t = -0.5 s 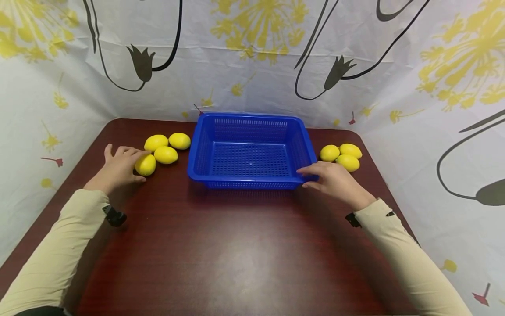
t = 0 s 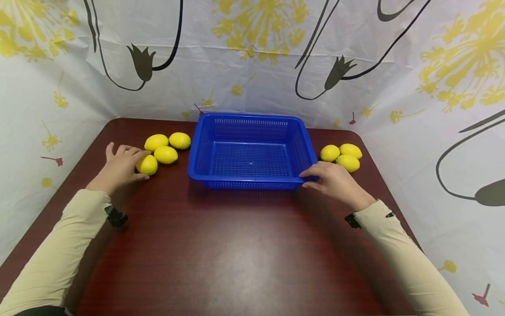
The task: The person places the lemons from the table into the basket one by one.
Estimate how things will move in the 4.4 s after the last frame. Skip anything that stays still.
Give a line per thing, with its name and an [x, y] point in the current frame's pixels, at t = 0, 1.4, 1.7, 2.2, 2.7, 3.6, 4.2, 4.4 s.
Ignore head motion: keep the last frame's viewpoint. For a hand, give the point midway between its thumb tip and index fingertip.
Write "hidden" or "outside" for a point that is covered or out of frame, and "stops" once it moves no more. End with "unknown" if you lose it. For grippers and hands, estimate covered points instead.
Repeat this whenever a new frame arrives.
yellow lemon: [147, 165] [161, 143] [174, 135] [201, 126] [230, 124] [274, 126] [287, 142] [288, 148]
left hand: [153, 164] [167, 144] [179, 136] [207, 129] [235, 127] [279, 129] [292, 146] [292, 151]

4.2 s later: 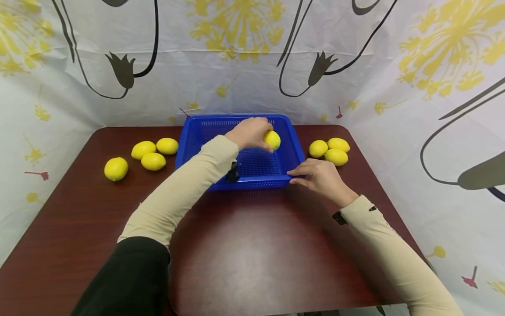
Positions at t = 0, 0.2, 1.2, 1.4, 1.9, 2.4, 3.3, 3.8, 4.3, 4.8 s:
yellow lemon: [271, 140] [273, 146] [280, 165] [281, 166] [282, 167] [284, 169] [285, 169] [282, 170] stops
left hand: [278, 144] [279, 149] [284, 168] [284, 169] [285, 170] [286, 171] [289, 173] [288, 174] [288, 170] [288, 163]

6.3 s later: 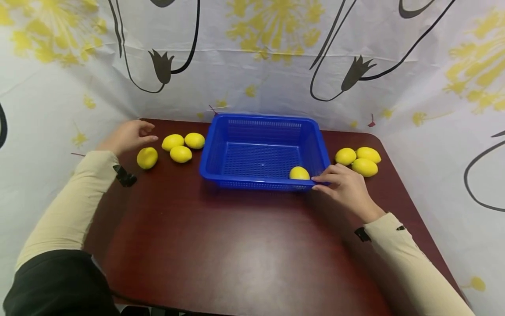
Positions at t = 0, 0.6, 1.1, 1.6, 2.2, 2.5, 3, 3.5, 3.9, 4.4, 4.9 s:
yellow lemon: [147, 158] [148, 158] [149, 156] [149, 149] [163, 113] [184, 102] [218, 97] [251, 101] [271, 106] [285, 116] [295, 125]
left hand: [160, 133] [157, 153] [157, 156] [156, 150] [173, 116] [194, 104] [228, 100] [260, 104] [279, 109] [292, 119] [302, 129]

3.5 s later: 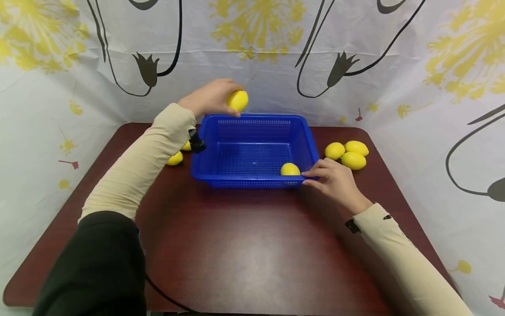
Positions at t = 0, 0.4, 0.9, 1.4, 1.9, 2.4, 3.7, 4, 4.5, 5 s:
yellow lemon: [238, 101] [257, 105] [272, 114] [283, 123] [287, 128] [288, 132] [287, 143] [287, 144] stops
left hand: [246, 103] [266, 108] [279, 117] [289, 126] [294, 131] [295, 135] [292, 146] stops

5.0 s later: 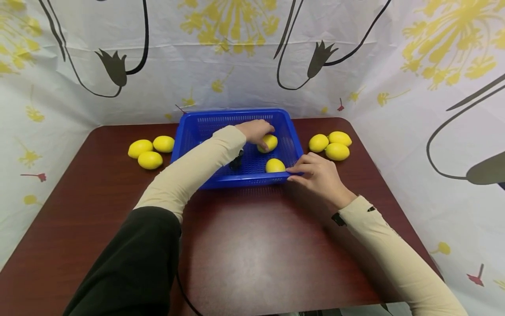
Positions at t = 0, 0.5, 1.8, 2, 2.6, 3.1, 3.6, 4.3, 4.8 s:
yellow lemon: [150, 160] [150, 160] [150, 160] [150, 160] [150, 160] [149, 160] [152, 161] [152, 159] [153, 141]
left hand: [276, 142] [273, 135] [181, 129] [168, 136] [154, 152] [158, 162] [161, 165] [161, 161] [164, 142]

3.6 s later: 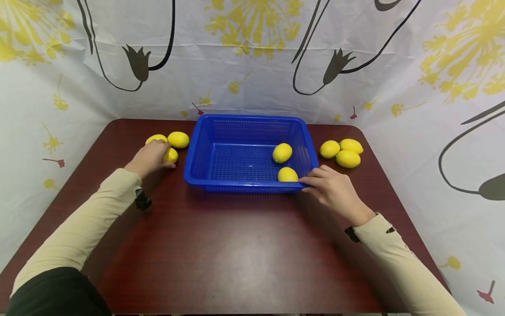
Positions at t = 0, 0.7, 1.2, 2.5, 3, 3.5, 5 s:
yellow lemon: [170, 155] [170, 153] [173, 136] [231, 113] [247, 117] [262, 127] [272, 148]
left hand: [176, 160] [177, 156] [181, 137] [237, 118] [252, 121] [266, 131] [277, 151]

